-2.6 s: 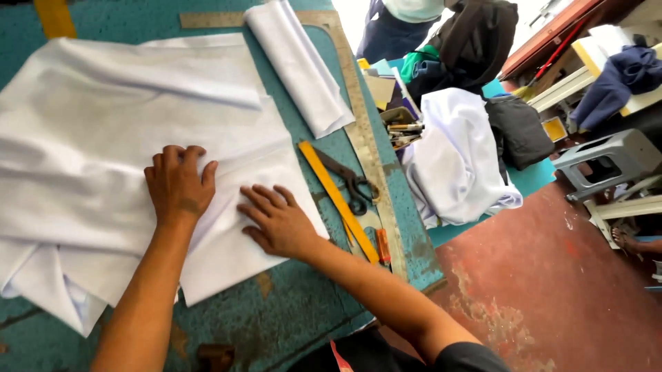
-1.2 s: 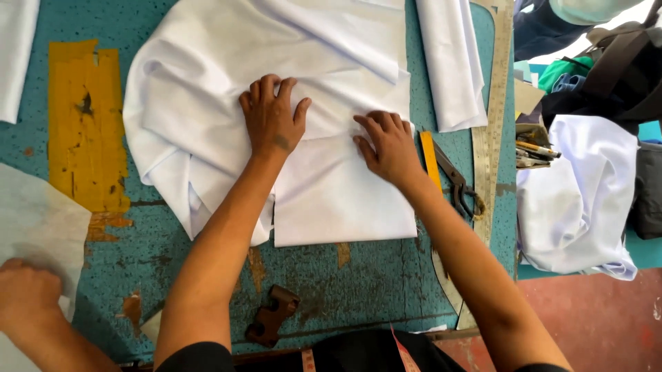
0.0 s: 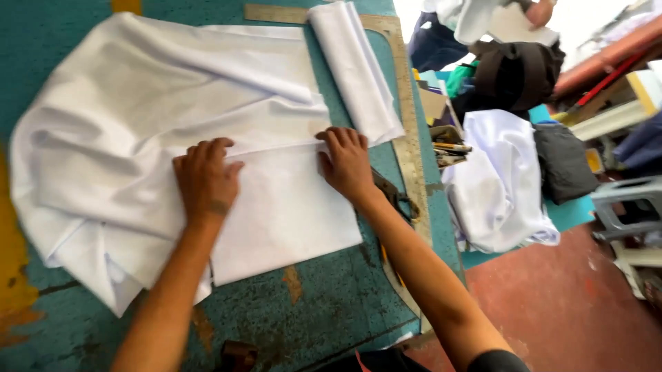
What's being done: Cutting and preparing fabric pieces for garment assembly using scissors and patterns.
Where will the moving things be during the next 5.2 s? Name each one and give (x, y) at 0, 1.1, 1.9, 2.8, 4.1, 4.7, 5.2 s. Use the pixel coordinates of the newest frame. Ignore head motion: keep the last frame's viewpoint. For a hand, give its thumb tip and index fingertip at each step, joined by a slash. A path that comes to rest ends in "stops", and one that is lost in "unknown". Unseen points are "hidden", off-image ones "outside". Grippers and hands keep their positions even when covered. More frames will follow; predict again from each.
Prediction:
left hand: (240, 165)/(230, 145) (237, 162)/(231, 161) (284, 189)/(272, 161) (316, 173)/(310, 163) (316, 311)/(308, 294) (324, 308)/(314, 292) (304, 285)/(299, 273)
right hand: (322, 154)/(318, 139) (324, 151)/(324, 147) (285, 190)/(287, 158) (315, 306)/(306, 294) (321, 306)/(313, 295) (322, 305)/(315, 298) (324, 298)/(315, 287)

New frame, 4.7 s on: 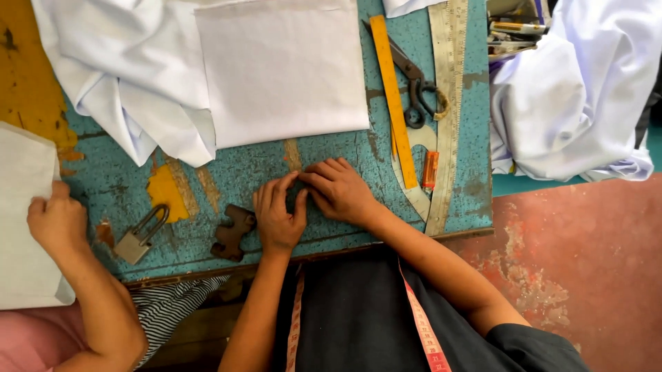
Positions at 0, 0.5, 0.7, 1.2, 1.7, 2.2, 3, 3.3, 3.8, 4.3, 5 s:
left hand: (305, 188)/(296, 171) (285, 161)/(279, 148) (270, 131)/(261, 120) (255, 111)/(239, 102) (242, 133)/(230, 119) (183, 224)/(176, 220) (56, 234)/(29, 207) outside outside outside outside
right hand: (306, 186)/(299, 178) (305, 178)/(297, 166) (308, 121)/(302, 109) (314, 82)/(310, 62) (338, 109)/(334, 93) (439, 65)/(437, 54) (468, 117)/(460, 107) (467, 129)/(461, 117) (454, 149)/(450, 136) (433, 153)/(432, 141) (370, 154)/(372, 140)

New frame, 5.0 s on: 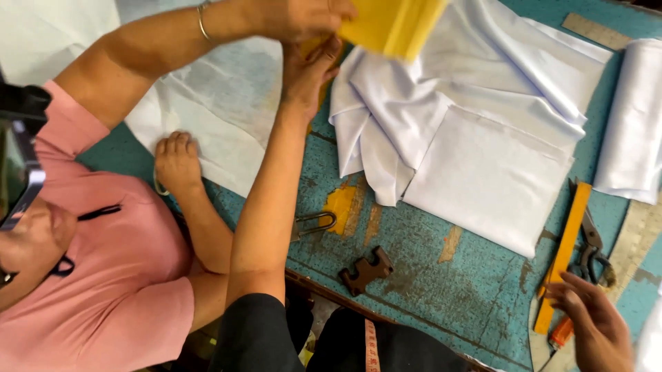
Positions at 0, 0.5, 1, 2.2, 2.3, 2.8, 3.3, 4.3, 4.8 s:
yellow paper garment pattern: (391, 23) (428, 95) (433, 90) (452, 129) (433, 135) (408, 118) (378, 84) (381, 95) (381, 95)
left hand: (339, 43)/(308, 25) (390, 87)/(364, 59) (400, 83)/(391, 83) (411, 82)/(404, 37) (412, 101)/(407, 65) (474, 157)/(474, 118) (466, 156)/(478, 118) (427, 190)/(411, 183) (430, 188)/(426, 189)
right hand: (563, 289)/(558, 276) (492, 247)/(488, 226) (501, 273)/(492, 249) (605, 155)/(614, 175) (573, 166)/(576, 178) (561, 195)/(574, 188) (538, 252)/(539, 255) (527, 242)/(526, 248) (526, 243)/(526, 250)

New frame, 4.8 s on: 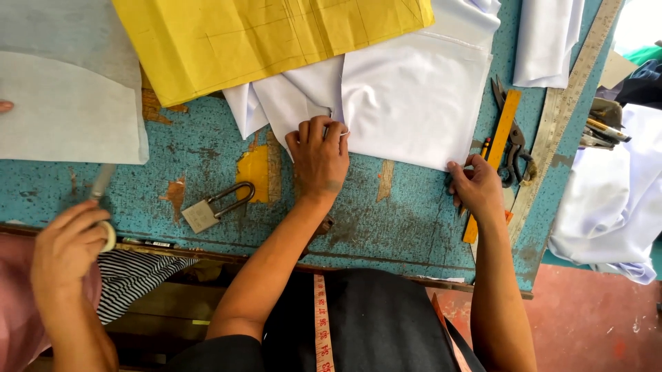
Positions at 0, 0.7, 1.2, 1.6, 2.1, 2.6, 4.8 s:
yellow paper garment pattern: (259, 33) (259, 33) (259, 33) (259, 33) (271, 3) (324, 61) (440, 136)
left hand: (347, 131)/(342, 134) (338, 146)/(327, 122) (350, 137)/(338, 109) (404, 109)/(400, 98) (380, 49)/(382, 25) (416, 120)/(414, 118) unknown
right hand: (454, 164)/(455, 170) (461, 165)/(462, 172) (466, 166)/(478, 160) (431, 133)/(439, 121) (439, 136)/(448, 122) (484, 140)/(468, 133) (445, 198)/(461, 175)

